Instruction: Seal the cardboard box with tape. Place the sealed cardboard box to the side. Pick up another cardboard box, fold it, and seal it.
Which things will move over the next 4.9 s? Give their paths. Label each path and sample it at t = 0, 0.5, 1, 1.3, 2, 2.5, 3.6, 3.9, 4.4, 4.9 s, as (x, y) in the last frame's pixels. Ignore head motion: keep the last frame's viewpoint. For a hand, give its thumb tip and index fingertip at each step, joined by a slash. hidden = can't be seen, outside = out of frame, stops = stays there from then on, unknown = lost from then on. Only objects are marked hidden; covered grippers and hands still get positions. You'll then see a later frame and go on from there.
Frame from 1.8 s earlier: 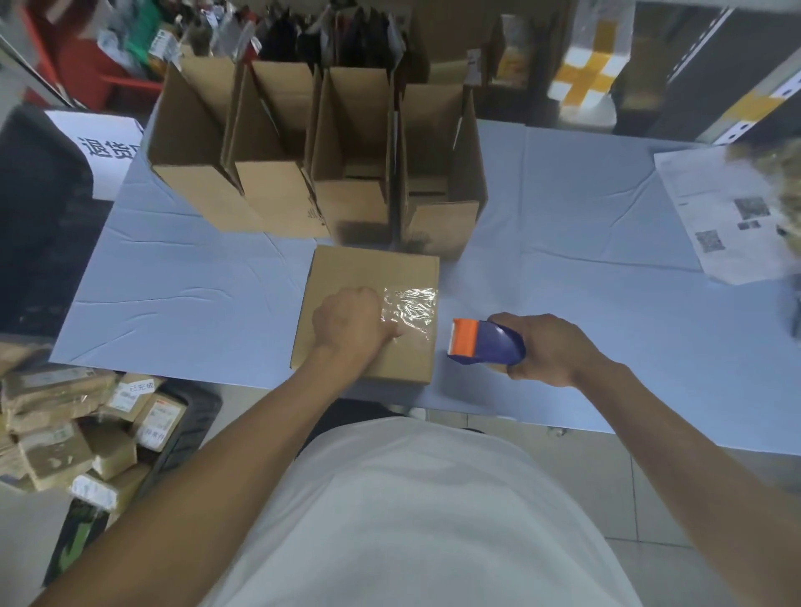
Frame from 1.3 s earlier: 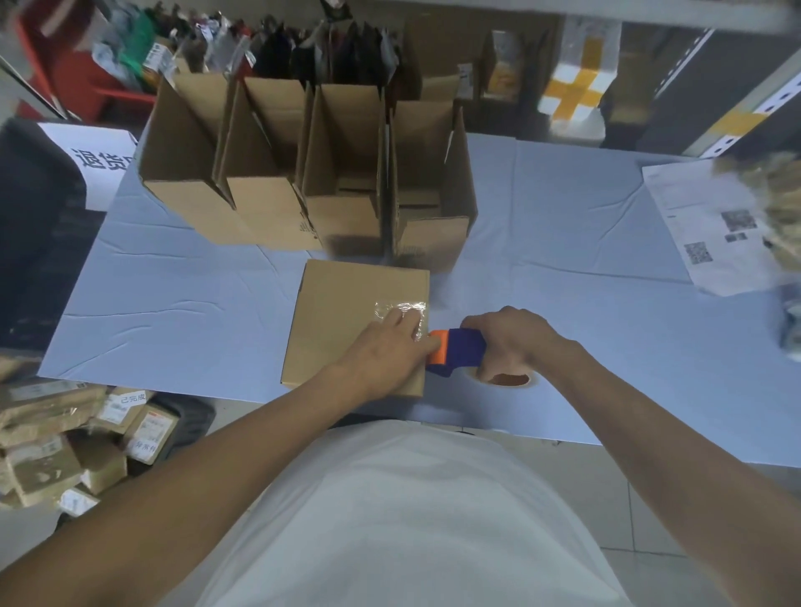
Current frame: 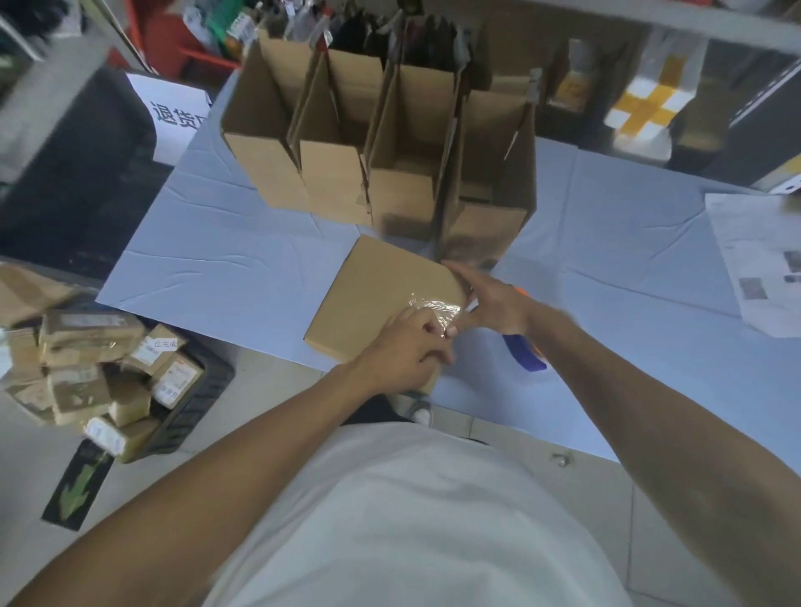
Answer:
brown cardboard box: (386, 313) (383, 313) (387, 312) (298, 298) (146, 199) (152, 181) (141, 176) stops
brown cardboard box: (265, 125) (265, 125) (265, 125) (265, 125) (265, 125) (261, 119) (262, 165) (263, 234) (309, 304) (349, 310)
left hand: (436, 353)/(452, 360) (442, 361)/(418, 329) (362, 290)/(329, 254) (258, 273)/(222, 231) (59, 190)/(14, 157) (100, 156)/(64, 79) (193, 208)/(209, 201) (185, 291)/(210, 244) (226, 273)/(239, 214) (281, 329)/(282, 256)
right hand: (445, 333)/(441, 267) (443, 337)/(445, 271) (423, 317)/(445, 298) (327, 292)/(340, 258) (150, 193)/(149, 125) (172, 163)/(223, 118) (227, 206)/(248, 209) (190, 284)/(245, 290) (319, 342)/(351, 289) (366, 353)/(399, 326)

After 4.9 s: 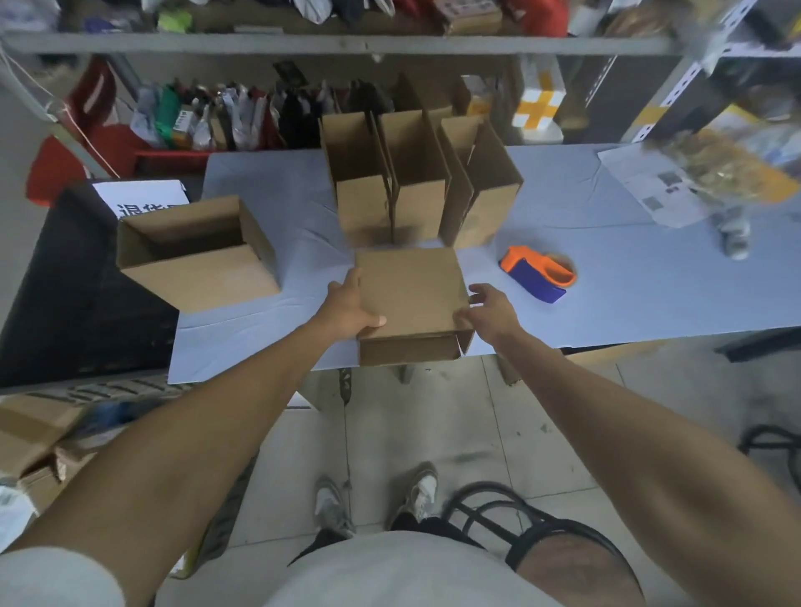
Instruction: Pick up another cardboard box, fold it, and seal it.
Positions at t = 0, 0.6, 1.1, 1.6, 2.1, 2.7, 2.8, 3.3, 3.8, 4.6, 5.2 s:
orange and blue tape dispenser: (538, 273) (538, 273) (538, 273) (538, 273) (538, 273) (538, 273) (538, 273) (538, 273) (538, 273) (530, 259) (521, 255)
brown cardboard box: (411, 302) (411, 296) (436, 300) (459, 294) (456, 294) (451, 297) (445, 299) (433, 304) (450, 304) (432, 276) (432, 276)
left hand: (387, 320)/(360, 269) (417, 306)/(404, 246) (423, 276)/(401, 248) (440, 274)/(418, 249) (454, 270)/(433, 243) (435, 252)/(427, 251) (430, 248)/(406, 238) (464, 268)/(452, 257) (444, 243)/(447, 253) (465, 260)/(454, 238) (492, 242)/(499, 241)
right hand: (458, 313)/(467, 289) (461, 305)/(462, 270) (456, 257)/(467, 248) (458, 248)/(455, 239) (460, 247)/(464, 249) (463, 248)/(456, 254) (465, 246)/(458, 254) (484, 275)/(476, 277) (476, 259)/(470, 263) (544, 267)/(539, 249) (525, 267)/(528, 240)

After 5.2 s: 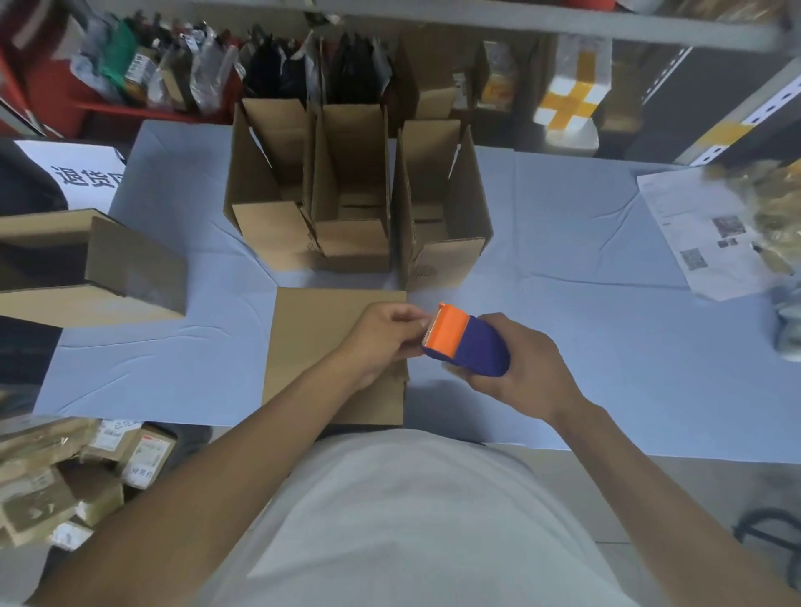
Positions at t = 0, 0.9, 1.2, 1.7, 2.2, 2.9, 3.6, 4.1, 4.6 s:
orange and blue tape dispenser: (468, 342) (484, 346) (473, 350) (440, 358) (464, 341) (487, 372) (448, 371) (489, 350) (469, 386)
left hand: (425, 323)/(433, 325) (376, 337)/(372, 333) (375, 339)/(339, 335) (410, 349)/(395, 353) (422, 326)/(427, 337) (373, 355)/(359, 373) (395, 369)/(392, 369) (408, 367)/(417, 371) (422, 370)/(427, 371)
right hand: (456, 374)/(471, 334) (498, 373)/(489, 338) (490, 375)/(485, 348) (452, 372)/(459, 352) (470, 371)/(470, 334) (508, 397)/(490, 362) (470, 395)/(465, 363) (509, 380)/(512, 352) (478, 420)/(467, 375)

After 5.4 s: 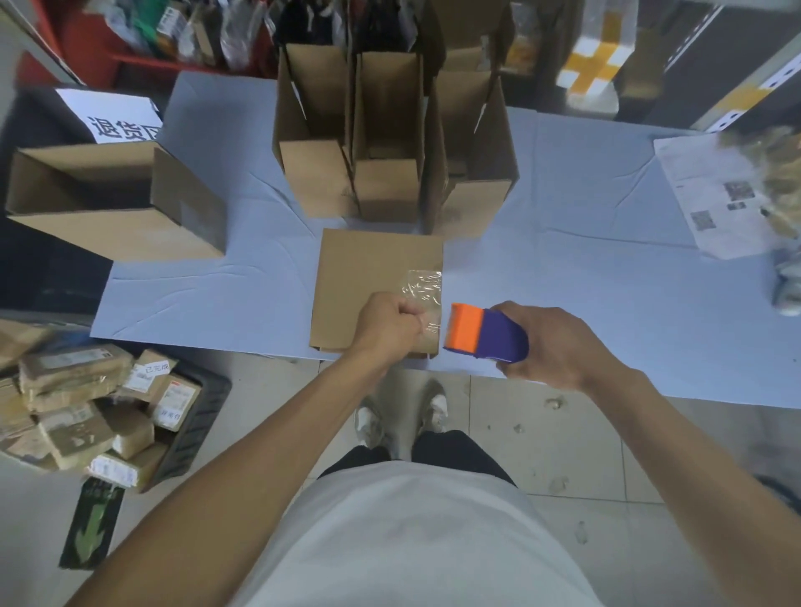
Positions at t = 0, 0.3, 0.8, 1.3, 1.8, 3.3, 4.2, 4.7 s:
orange and blue tape dispenser: (487, 334) (519, 307) (509, 299) (500, 299) (515, 288) (496, 312) stops
brown cardboard box: (377, 292) (377, 292) (383, 292) (383, 291) (383, 293) (392, 277) (379, 291) (402, 342)
left hand: (420, 317)/(423, 317) (398, 296)/(395, 305) (396, 294)/(382, 294) (449, 305)/(436, 302) (439, 303)/(443, 303) (353, 248)/(340, 232) (373, 247)/(356, 221) (404, 296)/(395, 272)
right hand: (502, 366)/(488, 322) (529, 339)/(517, 307) (518, 331)/(510, 303) (469, 323)/(495, 300) (503, 299)/(509, 281) (468, 272)/(450, 277) (408, 336)/(424, 274) (428, 271)/(434, 273)

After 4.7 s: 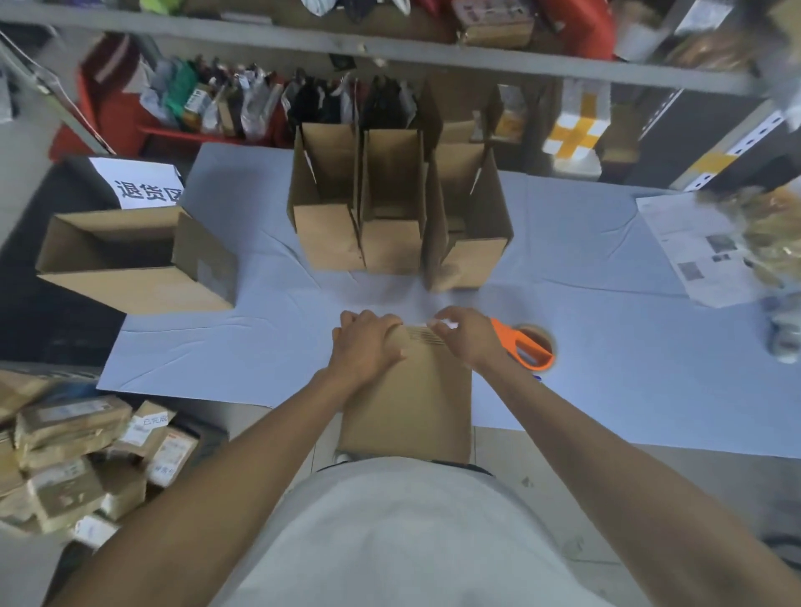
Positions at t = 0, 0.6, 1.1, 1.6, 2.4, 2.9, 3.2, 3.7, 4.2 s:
orange and blue tape dispenser: (524, 347) (524, 347) (524, 347) (524, 347) (527, 344) (514, 332) (505, 330) (511, 326) (518, 330)
brown cardboard box: (407, 393) (418, 385) (418, 381) (402, 365) (382, 343) (389, 340) stops
left hand: (408, 347)/(399, 324) (418, 331)/(416, 323) (412, 313)/(416, 317) (436, 333)/(403, 298) (432, 319)/(434, 310) (450, 310)/(453, 318) (442, 315)/(441, 315) (400, 330)/(408, 335) (386, 333)/(391, 339)
right hand: (431, 323)/(437, 325) (430, 327)/(428, 327) (438, 318)/(432, 325) (444, 311)/(448, 320) (509, 357)/(497, 324) (487, 360)/(483, 314) (480, 358)/(475, 311) (514, 362)/(491, 317) (516, 367)/(500, 325)

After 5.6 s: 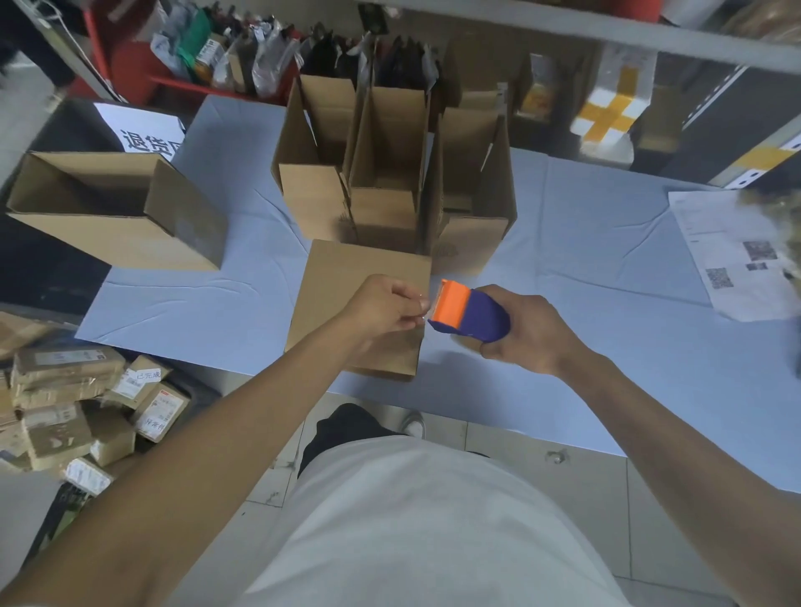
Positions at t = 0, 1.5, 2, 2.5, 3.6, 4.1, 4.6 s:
orange and blue tape dispenser: (469, 313) (475, 327) (468, 357) (480, 343) stops
brown cardboard box: (359, 308) (360, 308) (348, 304) (307, 318) (279, 299) (288, 293) (282, 286)
left hand: (427, 305)/(424, 304) (421, 326)/(420, 323) (404, 342)/(422, 324) (311, 308)/(309, 300) (299, 287)/(303, 264) (298, 263)/(296, 264) (291, 237)/(297, 231)
right hand: (470, 352)/(467, 299) (455, 343)/(483, 319) (436, 326)/(441, 280) (349, 303)/(357, 278) (303, 271)/(315, 273) (311, 263)/(313, 269) (296, 335)/(304, 248)

